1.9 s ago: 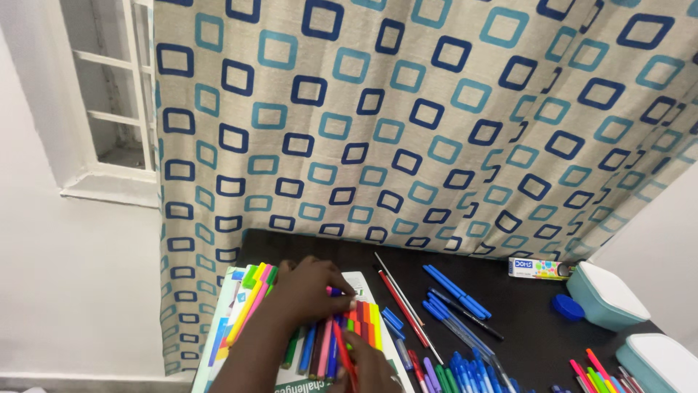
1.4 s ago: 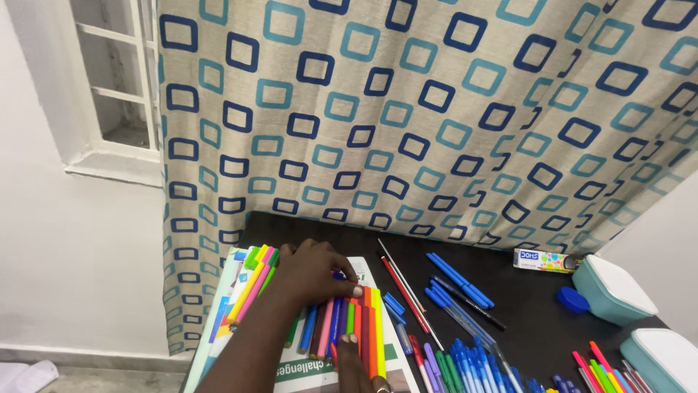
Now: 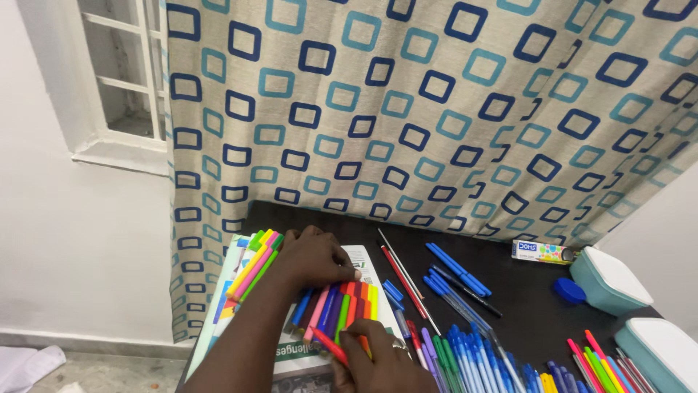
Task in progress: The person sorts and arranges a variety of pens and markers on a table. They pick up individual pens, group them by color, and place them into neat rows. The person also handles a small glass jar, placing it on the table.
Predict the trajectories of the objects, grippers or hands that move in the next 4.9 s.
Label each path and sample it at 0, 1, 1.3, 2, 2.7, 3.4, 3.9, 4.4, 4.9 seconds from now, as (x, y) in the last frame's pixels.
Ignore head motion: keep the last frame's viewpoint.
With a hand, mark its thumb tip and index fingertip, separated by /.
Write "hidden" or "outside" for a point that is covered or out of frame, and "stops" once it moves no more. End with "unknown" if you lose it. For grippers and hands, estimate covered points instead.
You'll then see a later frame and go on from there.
red marker: (330, 346) (333, 368) (331, 355) (362, 373) (355, 313) (350, 331) (362, 345) (355, 313) (354, 310)
light green marker: (342, 318) (345, 335) (341, 321) (344, 329) (344, 329) (344, 329) (354, 357) (368, 355) (354, 346)
left hand: (362, 285)/(345, 274) (364, 279)/(345, 268) (375, 284)/(348, 257) (372, 282)/(345, 261) (370, 284)/(344, 268) stops
right hand: (343, 359)/(347, 333) (355, 363)/(358, 343) (350, 370)/(349, 338) (381, 367)/(381, 333) (360, 333)/(357, 303) (340, 346)/(354, 304) (356, 382)/(382, 340) (368, 385)/(385, 342) (354, 376)/(388, 329)

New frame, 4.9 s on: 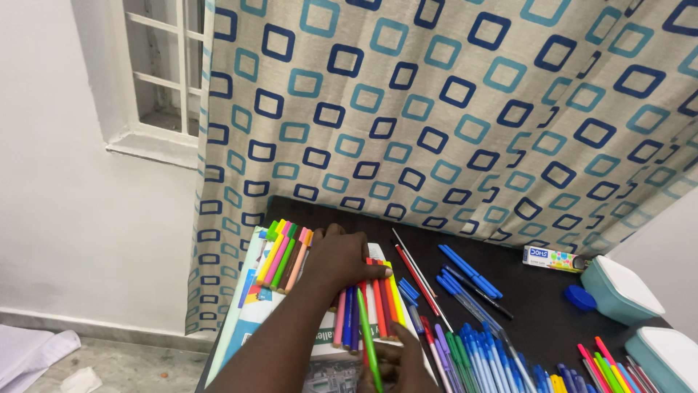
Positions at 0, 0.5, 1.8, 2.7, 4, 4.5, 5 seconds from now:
red marker: (369, 306) (364, 307) (358, 311) (359, 319) hidden hidden hidden
light green marker: (369, 338) (367, 329) (367, 307) (379, 305) (373, 306) (373, 304) (337, 311)
row of colored markers: (330, 286) (330, 286) (330, 286) (326, 282) (318, 287) (318, 296) (314, 289)
left hand: (387, 279)/(361, 263) (386, 284)/(372, 266) (378, 267)/(366, 260) (374, 254)/(363, 251) (317, 305)/(300, 253) (302, 257)/(282, 239) (282, 240)/(277, 240)
right hand: (367, 368)/(400, 326) (363, 352)/(381, 322) (334, 343)/(368, 318) (371, 318)/(377, 290) (367, 312)/(377, 285) (368, 311)/(373, 286) (337, 323)/(335, 292)

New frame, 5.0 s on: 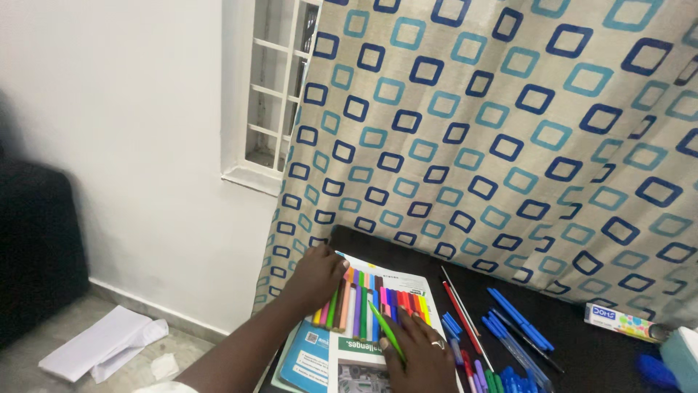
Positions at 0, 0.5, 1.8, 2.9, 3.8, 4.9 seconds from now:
light green marker: (387, 331) (394, 333) (354, 303) (339, 286) (345, 286) (347, 286)
row of colored markers: (369, 310) (366, 311) (386, 327) (399, 335) (400, 342) (404, 339)
light green marker cap: (335, 257) (335, 257) (325, 286) hidden (322, 291) (328, 287)
left hand: (346, 263)/(341, 263) (314, 234)/(338, 253) (316, 293)/(321, 279) (335, 288)/(331, 284) (316, 297)/(327, 287) (328, 298)/(331, 280)
right hand: (386, 344)/(387, 317) (390, 343)/(394, 319) (355, 321)/(358, 300) (339, 300)/(340, 275) (345, 302)/(349, 277) (342, 302)/(349, 276)

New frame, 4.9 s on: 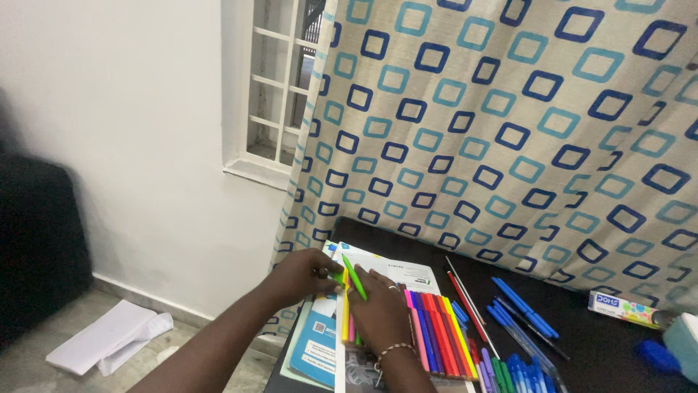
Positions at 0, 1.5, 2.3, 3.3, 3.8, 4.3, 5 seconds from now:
light green marker: (354, 277) (338, 308) (336, 303) (340, 298) (343, 313) (342, 313) (343, 288)
left hand: (336, 289)/(339, 271) (328, 334)/(326, 310) (331, 333)/(325, 324) (340, 320)/(331, 311) (345, 349)/(332, 325) (341, 350)/(339, 310) (339, 332)/(345, 307)

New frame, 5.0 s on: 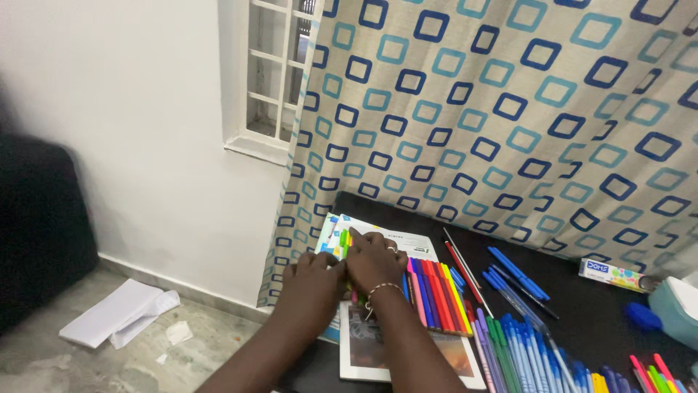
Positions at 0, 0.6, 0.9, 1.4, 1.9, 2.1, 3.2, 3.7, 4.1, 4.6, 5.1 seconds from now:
row of colored markers: (406, 288) (388, 281) (388, 286) (398, 286) (397, 285) (399, 285) (388, 284) (386, 285) (390, 293) (395, 297) (396, 292)
blue marker caps: (458, 277) (458, 277) (458, 277) (460, 279) (452, 260) (426, 252) (402, 271) (399, 269) (439, 307) (449, 315) (449, 315)
light green marker cap: (344, 238) (344, 238) (344, 238) (344, 238) (344, 238) (344, 238) (357, 236) (363, 232) (373, 239) (378, 239) (405, 236)
left hand: (340, 293)/(345, 270) (368, 301)/(362, 261) (366, 304)/(360, 263) (366, 303)/(358, 263) (363, 304)/(356, 263) (367, 306)/(359, 262) (362, 305)/(360, 263) (360, 306)/(371, 276) (354, 298)/(371, 278) (350, 294)/(374, 275) (363, 274)/(374, 268)
right hand: (354, 252)/(351, 232) (385, 241)/(381, 226) (379, 255)/(379, 243) (466, 270)/(452, 264) (456, 260)/(451, 245) (431, 252)/(426, 240) (409, 266)/(405, 257) (408, 265)/(400, 252) (447, 298)/(442, 286) (455, 308)/(450, 298) (456, 309)/(450, 298)

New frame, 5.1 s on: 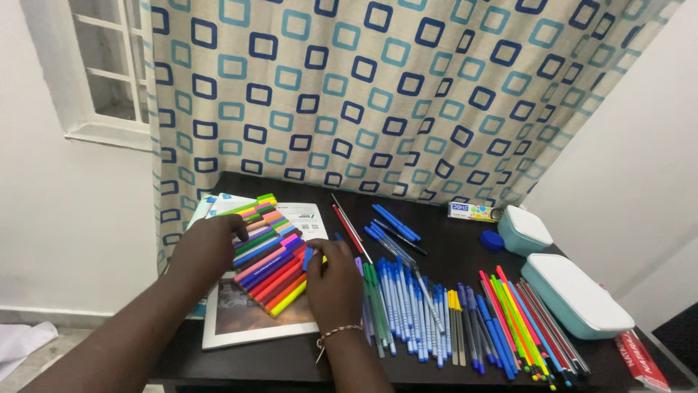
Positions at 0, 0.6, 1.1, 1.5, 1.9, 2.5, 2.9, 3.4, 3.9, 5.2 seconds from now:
row of colored markers: (262, 252) (263, 256) (255, 259) (259, 260) (248, 256) (237, 255) (249, 254) (259, 258) (257, 265) (262, 252)
blue marker caps: (308, 259) (315, 248) (320, 247) (324, 250) (314, 249) stops
light green marker cap: (265, 198) (269, 199) (296, 207) stops
left hand: (231, 244)/(243, 236) (288, 260)/(272, 225) (277, 275)/(282, 237) (290, 266)/(284, 237) (199, 212)/(201, 212) (153, 188)/(198, 197) (148, 189)/(194, 196) (226, 204)/(226, 203) (263, 241)/(262, 217) (279, 249)/(256, 219)
right hand: (316, 253)/(311, 245) (322, 251)/(317, 239) (324, 251)/(321, 234) (321, 260)/(325, 233) (322, 251)/(330, 229) (284, 202)/(290, 204) (326, 170)/(327, 179) (276, 210)/(287, 201) (257, 214)/(286, 198) (432, 316)/(433, 293)

